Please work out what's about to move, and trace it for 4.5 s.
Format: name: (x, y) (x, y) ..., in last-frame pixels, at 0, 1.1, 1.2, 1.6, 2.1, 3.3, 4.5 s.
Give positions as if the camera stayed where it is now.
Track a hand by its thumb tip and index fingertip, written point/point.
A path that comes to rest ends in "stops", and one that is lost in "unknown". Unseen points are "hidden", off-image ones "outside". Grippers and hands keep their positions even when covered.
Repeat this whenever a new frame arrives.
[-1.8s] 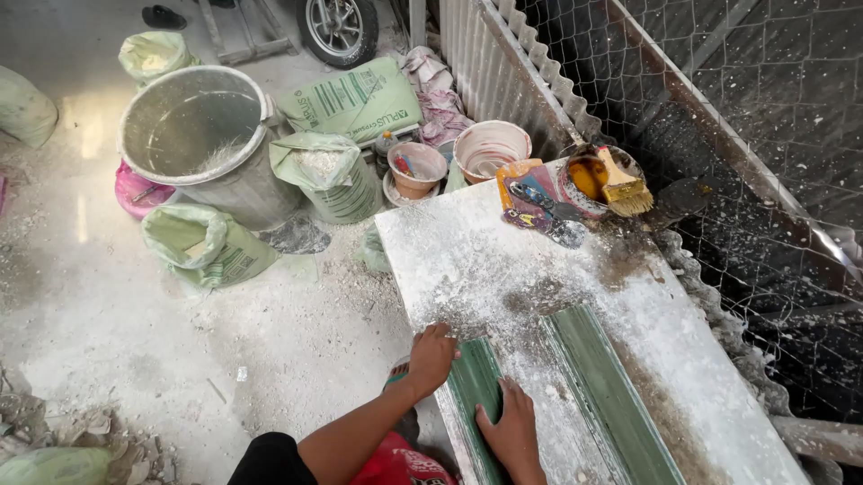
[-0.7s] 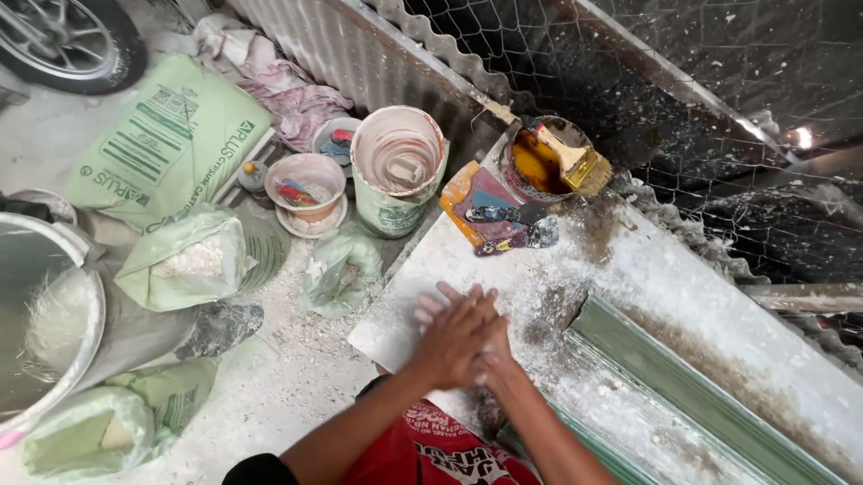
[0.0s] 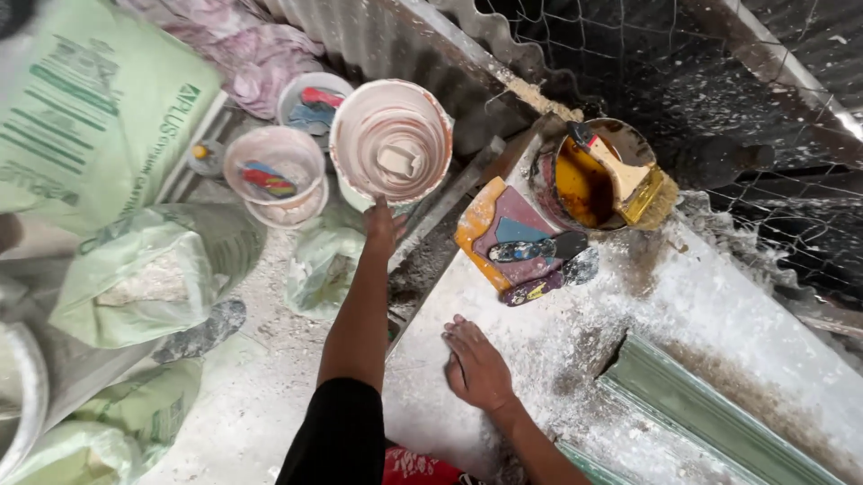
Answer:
plaster-coated orange bucket: (391, 145) (393, 378) (429, 382) (454, 418) stops
white plastic scoop: (396, 160) (388, 320) (405, 320) (422, 323) (453, 301) (464, 306) (458, 298)
left hand: (382, 196)/(383, 200) (365, 463)/(369, 435) (390, 471)/(395, 446) (364, 471)/(315, 438) (433, 466)/(377, 388) (440, 416)/(402, 359) (464, 437)/(408, 385)
right hand: (459, 354)/(450, 332) (384, 432)/(378, 385) (403, 427)/(386, 380) (425, 432)/(436, 390) (466, 422)/(457, 347) (487, 350)/(446, 349) (478, 356)/(449, 358)

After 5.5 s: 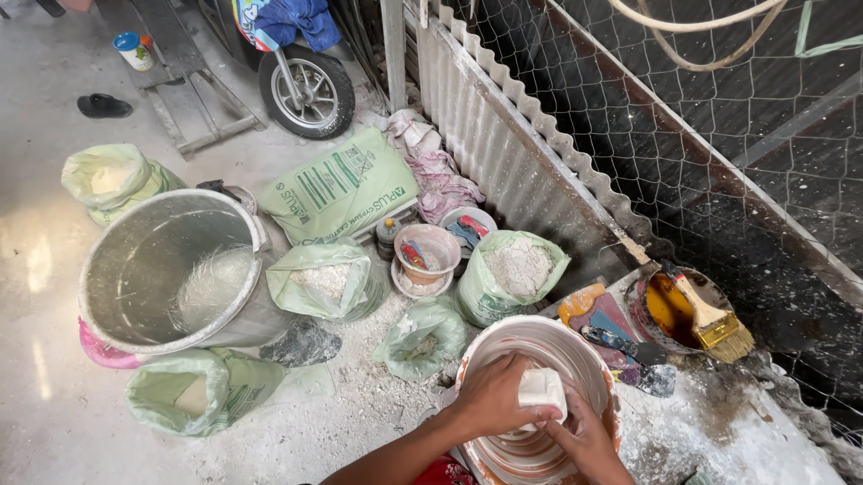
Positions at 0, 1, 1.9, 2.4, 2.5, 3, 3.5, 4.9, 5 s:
plaster-coated orange bucket: (538, 401) (538, 401) (538, 401) (538, 401) (538, 401) (507, 415) (547, 470) outside outside
white plastic scoop: (541, 392) (541, 404) (539, 419) (527, 416) (519, 409) (508, 400) (537, 442) (524, 435) (523, 437)
purple-handled putty knife: (639, 377) (639, 377) (670, 384) (611, 336) (524, 338) (482, 427) (510, 461) (478, 455) (467, 459)
left hand: (557, 416)/(531, 368) (568, 366)/(548, 369) (628, 394)/(636, 384) (592, 363)/(585, 325) (520, 380)/(505, 345) (476, 463)/(461, 436) outside/(479, 466) outside/(472, 480) outside/(468, 474)
right hand: (543, 419)/(549, 379) (528, 427)/(558, 403) (529, 434)/(551, 407) (508, 428)/(536, 396) (502, 424)/(534, 389) (504, 418)/(535, 382) (535, 458)/(563, 418) (522, 471)/(548, 422) (522, 470)/(548, 424)

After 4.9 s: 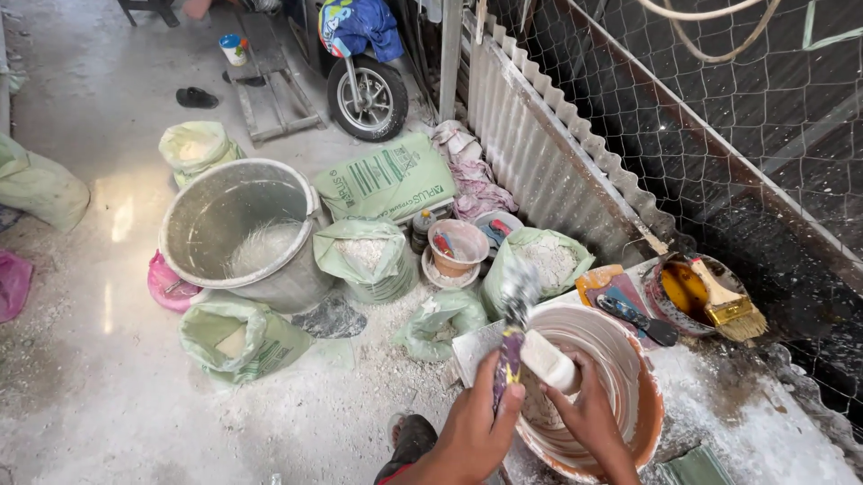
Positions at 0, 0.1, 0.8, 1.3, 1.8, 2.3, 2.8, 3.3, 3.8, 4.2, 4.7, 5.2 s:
white plastic scoop: (547, 361) (546, 360) (553, 358) (557, 356) (567, 365) (560, 358) (555, 361) (560, 369) (562, 364) (566, 367) (588, 352) (560, 349)
purple-handled putty knife: (514, 330) (503, 340) (506, 316) (513, 338) (541, 366) (522, 310) (484, 298) (520, 366) (499, 325) (501, 320) (508, 328) (490, 291)
left hand: (520, 395)/(506, 358) (521, 398)/(501, 361) (520, 383)/(509, 357) (523, 397)/(506, 373) (538, 404)/(519, 385) (524, 361)/(510, 360) (509, 364)/(503, 358) (500, 390)/(492, 386) (497, 374)/(487, 374) (500, 361)/(495, 363) (506, 384)/(503, 378) (492, 350)/(494, 342)
right hand: (543, 389)/(569, 353) (543, 387)/(569, 351) (549, 385)/(577, 356) (552, 385)/(582, 355) (557, 384)/(585, 357) (555, 383)/(584, 360) (551, 381)/(580, 359) (552, 383)/(580, 359) (559, 383)/(591, 355) (578, 375)/(611, 348) (617, 355)/(590, 339) (608, 347)/(578, 342)

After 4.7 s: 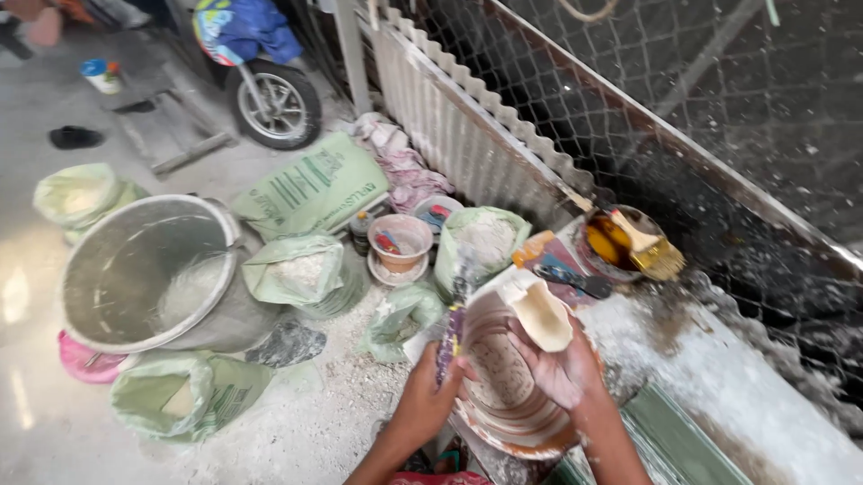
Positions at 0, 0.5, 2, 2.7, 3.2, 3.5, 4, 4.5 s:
white plastic scoop: (538, 313) (512, 315) (508, 337) (511, 310) (557, 312) (625, 311) (622, 341) (605, 334)
purple-handled putty knife: (456, 307) (434, 273) (470, 346) (447, 291) (495, 274) (518, 221) (555, 289) (573, 276)
left hand: (464, 361)/(461, 356) (442, 333)/(445, 324) (461, 402)/(454, 396) (453, 364)/(446, 351) (470, 338)/(465, 327) (488, 261)/(486, 250) (519, 314)/(523, 294) (511, 288)/(516, 281)
right hand: (564, 309)/(538, 299) (553, 304)/(528, 305) (523, 356)/(529, 300) (529, 334)/(544, 285) (568, 333)/(588, 298) (659, 327)/(636, 312) (645, 355)/(624, 347) (637, 380)/(633, 386)

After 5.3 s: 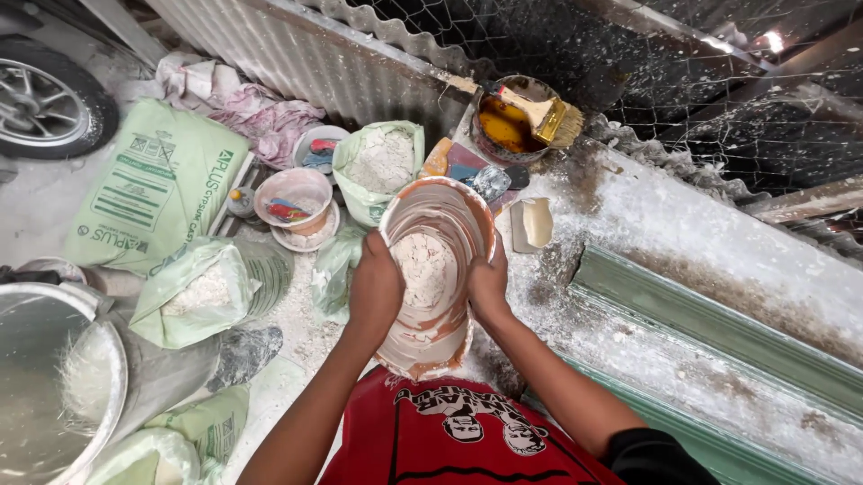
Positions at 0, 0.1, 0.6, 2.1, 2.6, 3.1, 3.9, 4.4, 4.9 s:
plaster-coated orange bucket: (431, 273) (427, 276) (426, 292) (419, 295) (424, 296) (424, 287) (430, 293) (435, 296) (446, 299)
left hand: (388, 261)/(377, 235) (374, 260)/(364, 237) (396, 283)/(368, 239) (375, 261)/(374, 215) (362, 220)/(355, 216) (412, 246)/(392, 213) (351, 226)/(342, 225) (427, 278)/(416, 238) (387, 312)/(364, 265)
right hand: (477, 261)/(485, 222) (478, 257)/(483, 220) (478, 262)/(469, 232) (461, 256)/(484, 212) (488, 299)/(493, 270) (465, 248)/(479, 225) (491, 297)/(498, 274) (476, 262)/(490, 230) (483, 237)/(484, 216)

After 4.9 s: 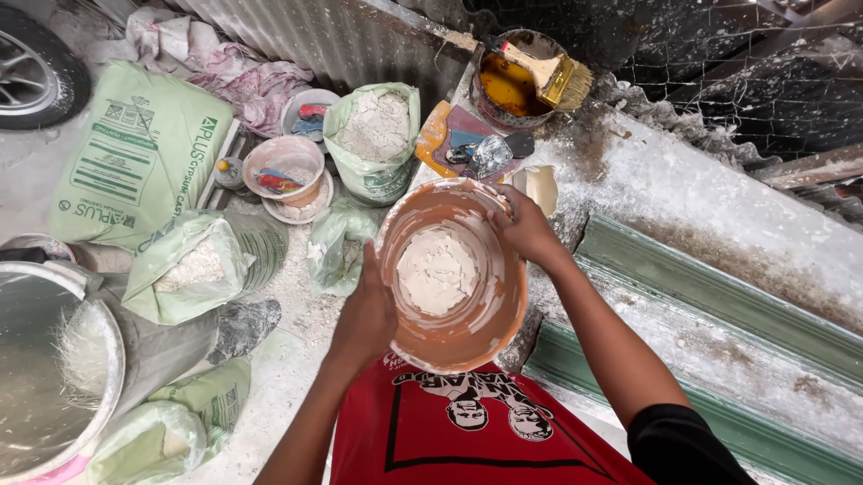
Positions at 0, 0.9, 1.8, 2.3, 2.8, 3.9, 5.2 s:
plaster-coated orange bucket: (449, 275) (447, 277) (458, 273) (460, 274) (458, 279) (460, 293) (458, 297)
purple-handled putty knife: (481, 164) (481, 164) (457, 166) (411, 164) (451, 278) hidden (454, 279)
left hand: (389, 290)/(363, 241) (377, 198)/(370, 189) (435, 197)/(434, 176) (399, 197)/(391, 175) (435, 302)/(430, 279) (464, 296)/(464, 290) (446, 293)/(438, 291)
right hand: (488, 210)/(489, 187) (494, 230)/(506, 202) (526, 240)/(520, 231) (533, 230)/(514, 226) (497, 216)/(490, 192) (518, 234)/(500, 219) (525, 250)/(509, 241)

